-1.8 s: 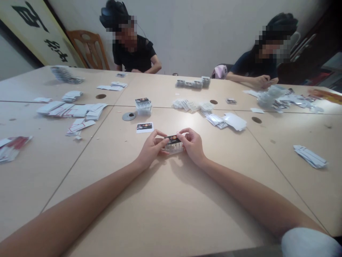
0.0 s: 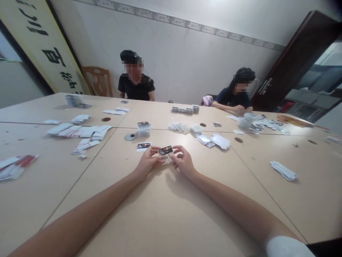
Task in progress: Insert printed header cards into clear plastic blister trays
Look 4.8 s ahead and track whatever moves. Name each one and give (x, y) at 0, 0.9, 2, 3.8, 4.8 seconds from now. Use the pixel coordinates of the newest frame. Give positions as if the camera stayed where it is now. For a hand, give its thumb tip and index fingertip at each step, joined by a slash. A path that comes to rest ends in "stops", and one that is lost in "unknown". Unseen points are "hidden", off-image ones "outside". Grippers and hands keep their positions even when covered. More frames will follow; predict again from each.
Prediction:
clear blister tray with black printed label: (166, 153) (161, 151) (144, 125) (146, 116) (146, 116)
left hand: (165, 155)/(160, 150) (167, 160)/(159, 143) (150, 125)/(139, 118) (172, 126)/(165, 121) (176, 148)/(182, 143)
right hand: (171, 156)/(173, 149) (170, 155)/(171, 154) (171, 154)/(169, 154) (172, 153)/(170, 153) (185, 144)/(182, 143)

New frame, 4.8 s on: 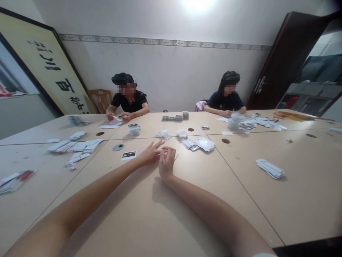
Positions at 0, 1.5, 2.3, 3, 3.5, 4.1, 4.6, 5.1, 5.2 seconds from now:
black printed header card: (129, 155) (134, 156) (136, 154) (144, 161) (147, 160) (148, 158) stops
clear plastic blister tray: (172, 153) (168, 163) stops
left hand: (160, 155)/(167, 150) (134, 159)/(134, 154) (136, 156)/(137, 149) (143, 161)/(149, 160) (142, 161)/(146, 163) (145, 162)/(147, 158) (145, 161)/(145, 157) (141, 159)/(144, 153) (141, 159)/(144, 153)
right hand: (163, 150)/(162, 149) (147, 171)/(149, 158) (148, 166)/(150, 156) (148, 162)/(146, 161) (152, 158)/(152, 154) stops

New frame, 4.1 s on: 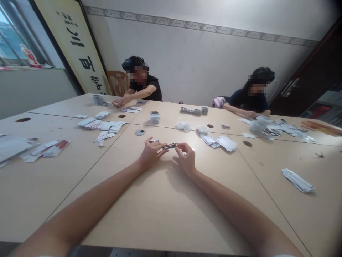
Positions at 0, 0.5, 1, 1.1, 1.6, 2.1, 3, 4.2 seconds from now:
left hand: (168, 149)/(168, 146) (167, 148)/(167, 144) (165, 146)/(167, 141) (165, 146)/(167, 141) (165, 146)/(167, 140) (165, 147)/(167, 139) (169, 150)/(170, 150) (169, 154)/(170, 157)
right hand: (177, 147)/(177, 146) (176, 148)/(176, 145) (175, 147)/(175, 145) (176, 147)/(175, 145) (178, 146)/(179, 146) (174, 148)/(174, 150) (173, 148)/(175, 150) (173, 152)/(174, 154)

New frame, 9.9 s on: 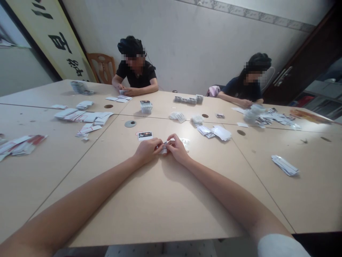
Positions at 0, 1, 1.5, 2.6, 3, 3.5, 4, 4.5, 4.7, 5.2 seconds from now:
black printed header card: (165, 146) (161, 145) (162, 142) (162, 139) (163, 139) (162, 138) (162, 137) (161, 137) hidden hidden
white backing paper: (165, 148) (163, 147) (164, 144) (166, 141) (167, 141) (167, 140) (168, 139) (170, 138) stops
left hand: (163, 145)/(160, 149) (158, 141)/(156, 144) (158, 140)/(159, 136) (154, 141)/(160, 136) (162, 143)/(166, 137) (160, 145)/(164, 136) stops
right hand: (165, 145)/(169, 141) (166, 145)/(166, 145) (169, 142)/(168, 141) (172, 140)/(171, 138) (171, 140)/(171, 137) (172, 140)/(171, 137) (174, 137)/(172, 137) (178, 136)/(175, 136) (178, 135)/(175, 135) (180, 134)/(177, 133)

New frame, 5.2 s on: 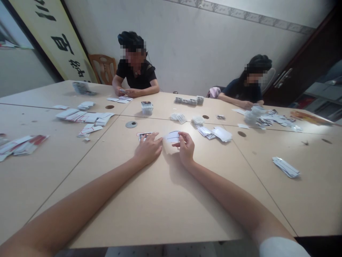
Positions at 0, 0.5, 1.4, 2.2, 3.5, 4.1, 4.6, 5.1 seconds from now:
black printed header card: hidden hidden (167, 129) (166, 127) (185, 134) (183, 137) (181, 134) (172, 143)
white backing paper: (173, 137) (175, 137) (199, 123) (206, 131) stops
clear plastic blister tray: (185, 144) (185, 144) (185, 144) (185, 144) (183, 143) (171, 148) (167, 145) (168, 149)
left hand: (160, 146)/(163, 139) (160, 145)/(163, 140) (160, 145)/(162, 128) (159, 144)/(162, 126) (167, 152)/(172, 140) (169, 157)/(171, 139) (167, 154)/(167, 136) (169, 147)/(169, 140)
right hand: (181, 135)/(178, 134) (181, 136)/(181, 131) (197, 129)/(206, 123) (195, 129)/(199, 120) (188, 130)/(189, 131) (179, 135)/(185, 124) (183, 132)/(188, 134) (168, 143)/(176, 144)

